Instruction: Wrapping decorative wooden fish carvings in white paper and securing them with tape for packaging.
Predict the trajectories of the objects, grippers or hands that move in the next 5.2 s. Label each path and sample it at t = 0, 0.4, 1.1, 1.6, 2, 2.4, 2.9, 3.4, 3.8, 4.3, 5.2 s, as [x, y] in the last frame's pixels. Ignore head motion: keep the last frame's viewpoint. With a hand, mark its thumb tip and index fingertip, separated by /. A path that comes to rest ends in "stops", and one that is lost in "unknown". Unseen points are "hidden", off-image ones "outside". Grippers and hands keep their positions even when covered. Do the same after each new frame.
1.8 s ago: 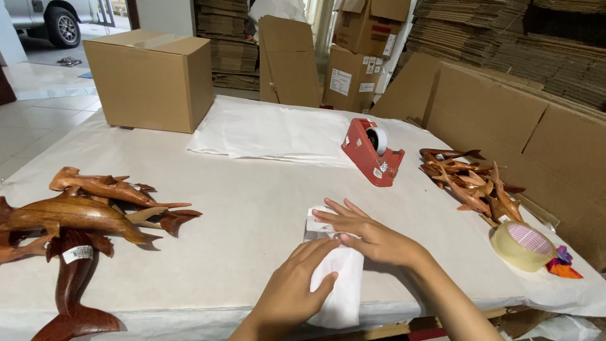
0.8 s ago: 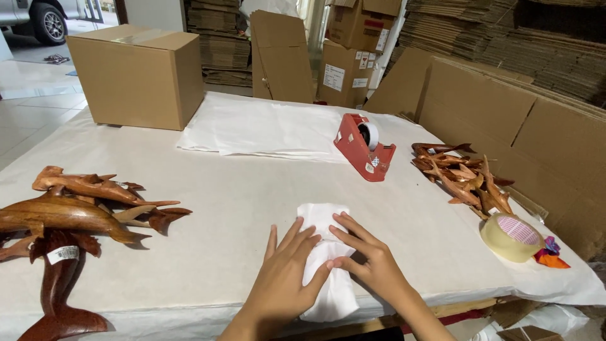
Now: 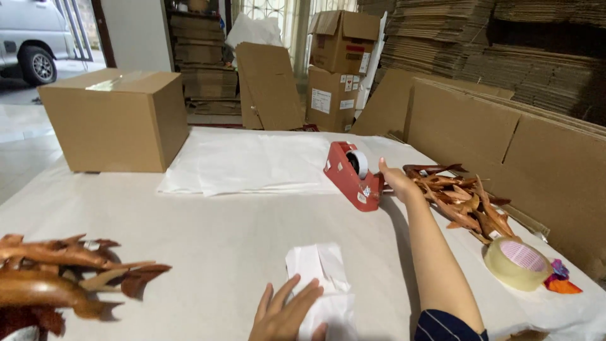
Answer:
white paper-wrapped bundle: [324, 296] [318, 282] [326, 285] [329, 291] [331, 296] [332, 296] [331, 299] [327, 299] [328, 302] [326, 302] [327, 307]
strip of clear tape: hidden hidden hidden hidden [384, 183] [388, 180] [377, 177] [374, 177] [372, 185] [365, 182] [326, 280]
left hand: [326, 323]/[319, 287] [312, 299]/[317, 291] [329, 314]/[322, 279] [330, 320]/[324, 283] [327, 321]/[323, 282] [327, 318]/[323, 282] [323, 317]/[322, 282] [319, 316]/[320, 282] [321, 316]/[322, 283] [320, 316]/[322, 281] [327, 320]/[326, 275]
right hand: [380, 156]/[377, 175] [367, 168]/[369, 172] [382, 163]/[383, 162] [383, 170]/[381, 174] [402, 181]/[379, 197] [402, 165]/[379, 184] [380, 173]/[376, 185] [377, 174]/[373, 182] [373, 184]/[373, 185] [372, 179]/[358, 185] [354, 319]/[346, 259]

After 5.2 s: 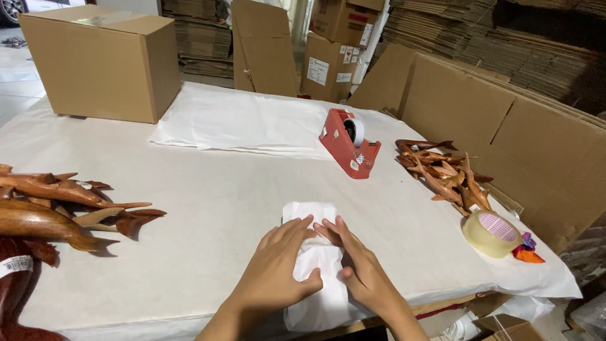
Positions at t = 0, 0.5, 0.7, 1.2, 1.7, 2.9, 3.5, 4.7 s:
white paper-wrapped bundle: [317, 261] [320, 264] [331, 266] [324, 258] [324, 258] [321, 262] [316, 263] [280, 236]
strip of clear tape: [319, 234] [332, 240] [345, 239] [357, 267] [354, 269] [342, 267] hidden hidden
left hand: [316, 274]/[317, 232] [320, 278]/[328, 230] [330, 290]/[341, 238] [336, 304]/[336, 256] [338, 303]/[335, 265] [336, 305]/[333, 267] [334, 299]/[327, 255] [234, 274]/[211, 234]
right hand: [346, 271]/[340, 216] [368, 263]/[363, 209] [365, 248]/[360, 217] [363, 272]/[375, 229] [353, 266]/[370, 262] [331, 263]/[360, 265] [341, 287]/[331, 268] [274, 307]/[295, 237]

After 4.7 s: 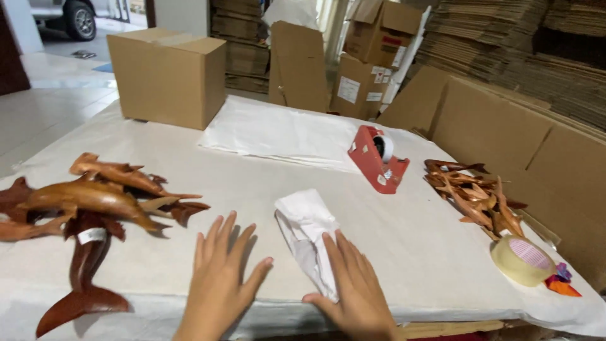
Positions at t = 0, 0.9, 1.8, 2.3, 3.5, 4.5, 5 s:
white paper-wrapped bundle: [309, 239] [187, 156] [138, 134] [147, 136] stops
red tape dispenser: [377, 159] [377, 159] [377, 159] [377, 159] [393, 156] [391, 157] [387, 160]
white wrapping paper sheet: [282, 134] [282, 134] [282, 134] [282, 134] [284, 132] [337, 86] [328, 147]
left hand: [271, 263]/[254, 225] [248, 289]/[231, 255] unknown
right hand: [303, 298]/[326, 237] [217, 176]/[202, 147] [167, 145]/[163, 124] [291, 168]/[295, 157] [398, 165]/[415, 169] [396, 164]/[409, 167] [387, 183]/[405, 177]

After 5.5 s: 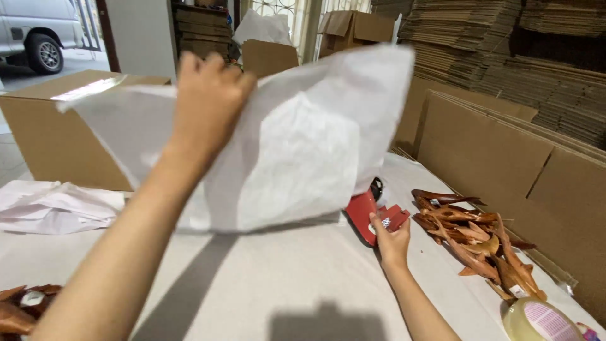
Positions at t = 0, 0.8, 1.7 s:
red tape dispenser: [371, 210] [362, 204] [366, 197]
white wrapping paper sheet: [265, 147] [249, 229] [244, 156]
left hand: [247, 86]/[240, 87] [229, 255]/[241, 247] [231, 164]/[242, 165]

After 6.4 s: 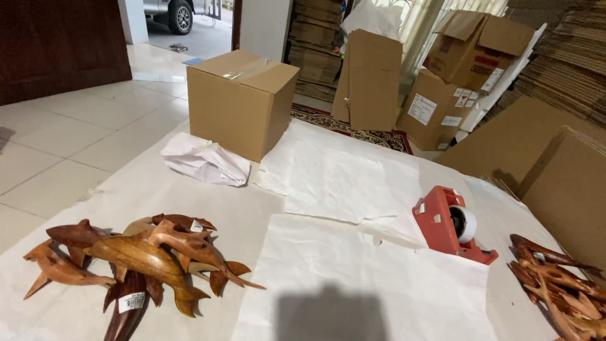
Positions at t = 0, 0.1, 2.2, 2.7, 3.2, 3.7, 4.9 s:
dark wooden whale carving: [129, 308] [129, 308] hidden [369, 285] [366, 302] [365, 311] [361, 320]

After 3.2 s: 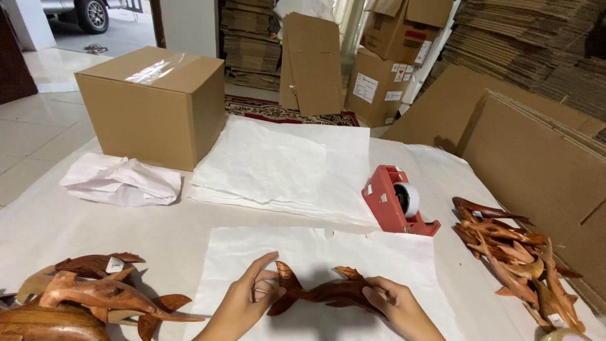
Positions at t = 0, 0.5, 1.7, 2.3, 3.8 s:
white wrapping paper sheet: [270, 163] [270, 163] [270, 163] [270, 163] [285, 172]
dark wooden whale carving: [325, 291] [325, 301] [323, 310] stops
left hand: [279, 292]/[279, 255] [278, 318]/[295, 305] [286, 324]/[292, 290] [273, 300]/[290, 265] [334, 203]/[331, 197]
right hand: [363, 288]/[352, 285] [360, 320]/[363, 310] [365, 318]/[352, 299] [366, 309]/[353, 295] [417, 220]/[440, 225]

